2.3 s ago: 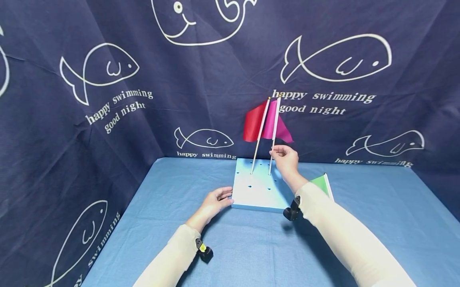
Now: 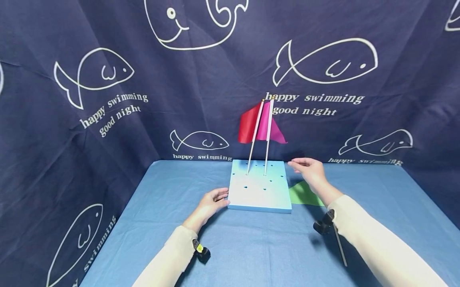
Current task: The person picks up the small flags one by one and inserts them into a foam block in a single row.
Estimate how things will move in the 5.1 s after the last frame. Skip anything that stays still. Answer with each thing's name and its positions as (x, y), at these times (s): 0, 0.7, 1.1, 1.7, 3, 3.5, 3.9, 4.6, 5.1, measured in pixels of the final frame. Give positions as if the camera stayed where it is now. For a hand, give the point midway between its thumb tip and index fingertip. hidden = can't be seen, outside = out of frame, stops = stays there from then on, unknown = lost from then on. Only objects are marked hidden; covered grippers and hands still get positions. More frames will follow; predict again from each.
green flag on a white stick: (313, 199) (313, 199) (313, 199) (313, 199) (313, 199) (313, 199) (318, 201) (321, 200) (325, 198)
right hand: (296, 161) (311, 169) (316, 174) (330, 183) (336, 210) (337, 218) (338, 221) stops

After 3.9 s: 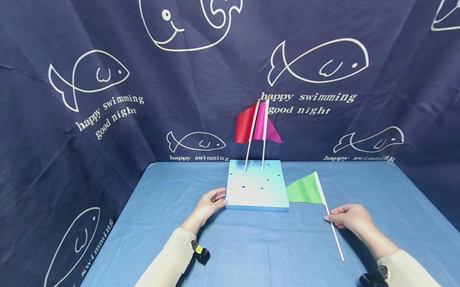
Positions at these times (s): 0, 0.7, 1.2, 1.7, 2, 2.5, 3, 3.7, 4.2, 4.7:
green flag on a white stick: (313, 195) (314, 194) (316, 191) (316, 187) (315, 183) (318, 174) (317, 163) (314, 152) (304, 144) (301, 135)
right hand: (334, 218) (336, 220) (337, 218) (337, 216) (336, 212) (336, 204) (331, 191) (326, 179) (316, 169) (310, 160)

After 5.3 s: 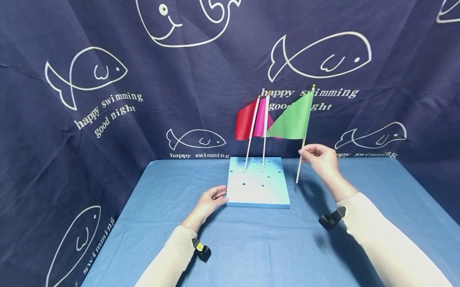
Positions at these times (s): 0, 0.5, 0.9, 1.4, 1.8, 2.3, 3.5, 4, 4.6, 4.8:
green flag on a white stick: (297, 128) (292, 127) (290, 125) (286, 125) (284, 126) (283, 128) (280, 131) stops
right hand: (306, 150) (300, 147) (298, 145) (293, 144) (291, 145) (290, 146) (287, 151) (287, 154) stops

